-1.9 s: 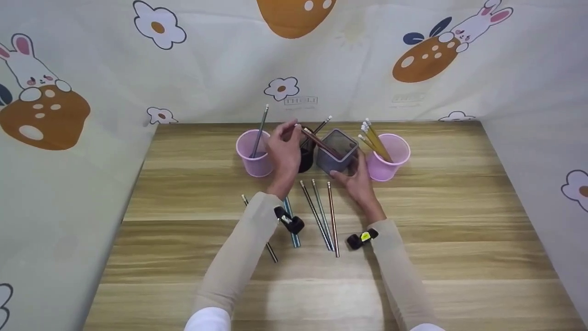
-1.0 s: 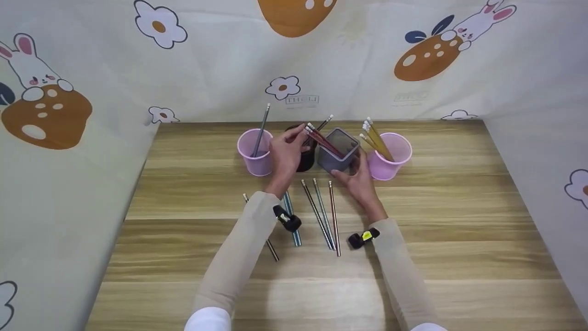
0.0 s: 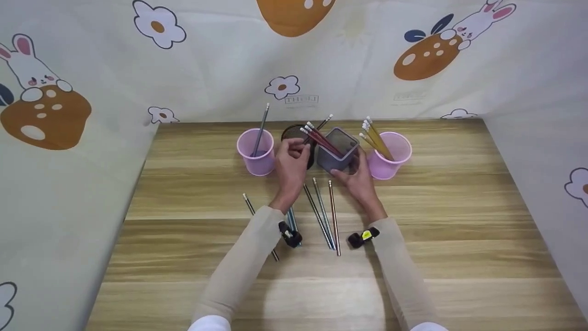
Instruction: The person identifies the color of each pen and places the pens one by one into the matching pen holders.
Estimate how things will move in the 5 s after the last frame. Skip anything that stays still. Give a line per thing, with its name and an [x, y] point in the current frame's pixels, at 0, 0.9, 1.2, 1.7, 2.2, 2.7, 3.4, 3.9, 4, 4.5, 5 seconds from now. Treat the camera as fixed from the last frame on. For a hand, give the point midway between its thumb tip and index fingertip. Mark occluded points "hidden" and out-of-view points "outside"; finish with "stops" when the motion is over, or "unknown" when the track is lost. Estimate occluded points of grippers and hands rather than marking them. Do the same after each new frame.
red striped pencil: [334, 218] [334, 218] [337, 218] [331, 211] [320, 186] [311, 147] [310, 133] [316, 138] [316, 139] [318, 143] [321, 145]
left hand: [303, 147] [331, 187] [326, 188] [319, 180] [306, 156] [283, 122] [284, 117] [292, 122] [293, 124] [295, 132] [298, 136]

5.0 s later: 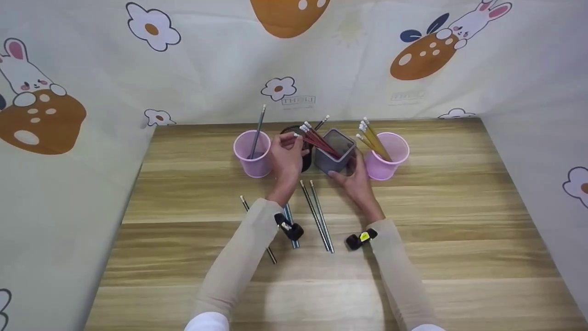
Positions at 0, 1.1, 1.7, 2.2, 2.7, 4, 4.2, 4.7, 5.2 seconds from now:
left hand: [294, 138] [290, 145] [276, 159] [260, 172] [244, 189] [241, 204] stops
right hand: [336, 161] [337, 162] [336, 162] [346, 175] [319, 177] [297, 155] [298, 151] stops

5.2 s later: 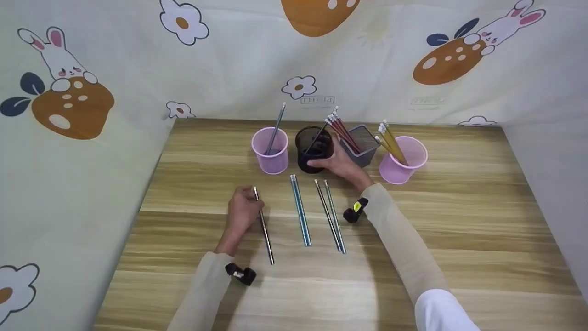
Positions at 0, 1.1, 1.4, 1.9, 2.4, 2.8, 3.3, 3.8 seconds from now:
black striped pencil: [264, 225] [282, 147] [281, 129] [289, 125] [297, 134] [300, 142] stops
left hand: [253, 197] [260, 122] [256, 108] [262, 109] [274, 118] [279, 127] [275, 130] [281, 157]

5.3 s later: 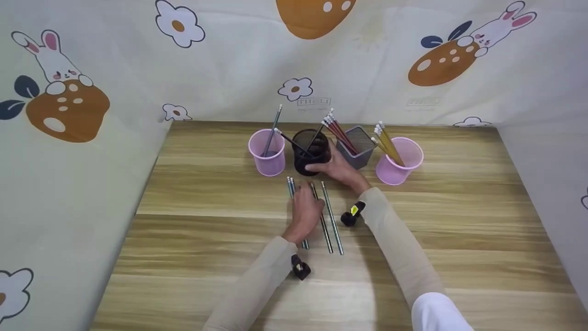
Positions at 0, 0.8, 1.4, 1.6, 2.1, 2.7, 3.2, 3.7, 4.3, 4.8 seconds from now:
black striped pencil: [322, 218] [309, 216] [300, 174] [302, 163] [293, 129] [299, 139] [298, 144] stops
left hand: [311, 197] [308, 192] [290, 151] [293, 140] [276, 115] [286, 128] [287, 138] [280, 142] [268, 145] [255, 158]
right hand: [308, 154] [308, 154] [308, 154] [308, 154] [308, 154] [308, 154] [307, 154] [308, 154] [309, 157] [315, 169]

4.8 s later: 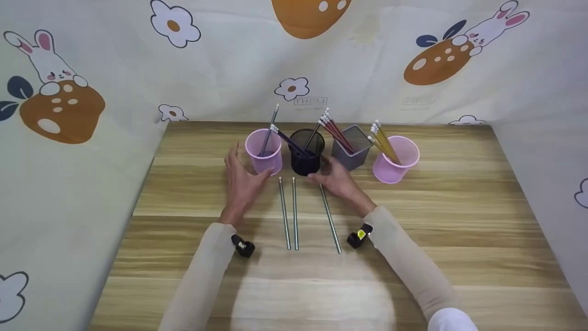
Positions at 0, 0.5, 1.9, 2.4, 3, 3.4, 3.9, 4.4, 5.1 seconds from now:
teal striped pencil: [330, 217] [329, 217] [318, 211] [302, 180] [279, 134] [273, 117] [273, 120] [274, 129] [274, 131]
left hand: [252, 158] [256, 156] [264, 154] stops
right hand: [313, 168] [315, 192] [303, 185] [291, 154] [281, 104] [276, 86] [275, 89] [277, 106] [281, 108]

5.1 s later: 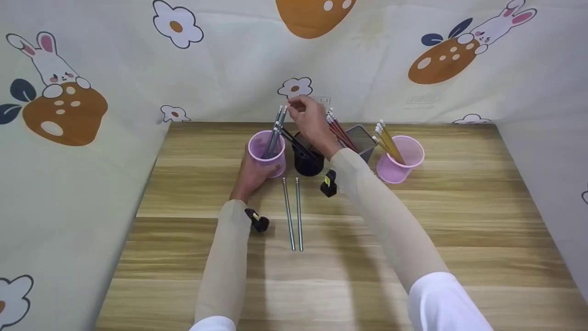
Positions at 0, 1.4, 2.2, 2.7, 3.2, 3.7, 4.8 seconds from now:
teal striped pencil: [300, 214] [300, 214] [299, 214] [303, 217] [299, 204] [294, 177] [279, 116]
right hand: [284, 108] [294, 165] [291, 191] [291, 194] [280, 182] [280, 155] [282, 87]

